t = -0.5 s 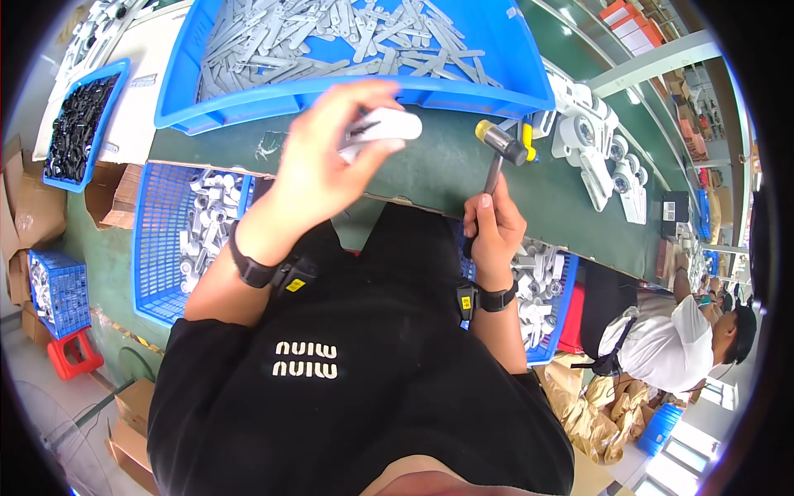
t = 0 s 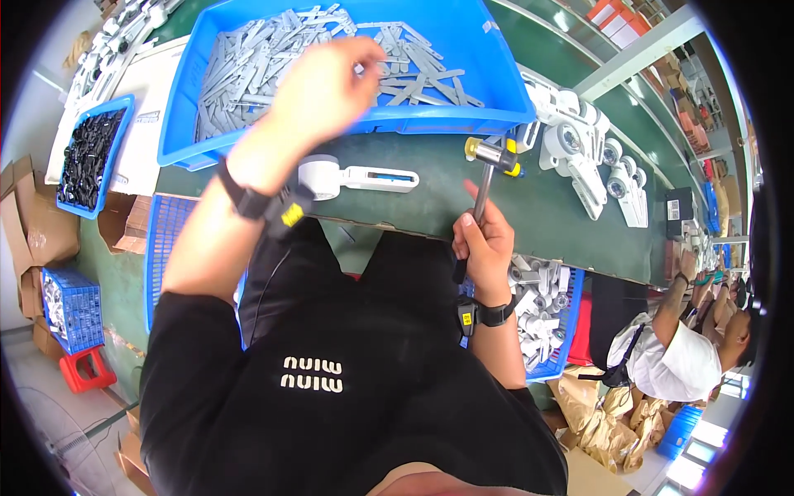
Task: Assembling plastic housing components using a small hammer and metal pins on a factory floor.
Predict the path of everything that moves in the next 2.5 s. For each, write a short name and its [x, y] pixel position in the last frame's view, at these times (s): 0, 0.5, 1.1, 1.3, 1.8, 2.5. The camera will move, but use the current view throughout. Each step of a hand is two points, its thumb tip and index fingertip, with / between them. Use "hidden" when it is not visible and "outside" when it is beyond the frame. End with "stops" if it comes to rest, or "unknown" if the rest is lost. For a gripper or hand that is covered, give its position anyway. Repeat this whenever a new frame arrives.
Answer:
white plastic housing: [357, 179] [357, 179] [357, 179] [357, 179] [370, 178] [383, 183]
small yellow-tipped hammer: [484, 188] [483, 189] [491, 191] [489, 181] [458, 147] [442, 149]
flat gray strip: hidden hidden [343, 10] [420, 152] [392, 176] [391, 177]
left hand: [375, 70]/[380, 54] [330, 69]/[321, 63] [320, 24]/[316, 28] [368, 155]/[367, 152] [372, 185]/[367, 152] [370, 185]/[360, 178]
right hand: [462, 214]/[466, 182] [463, 217]/[458, 190] [463, 215]/[460, 194] [462, 208]/[457, 185] [430, 169]/[425, 168] [415, 172]/[417, 171]

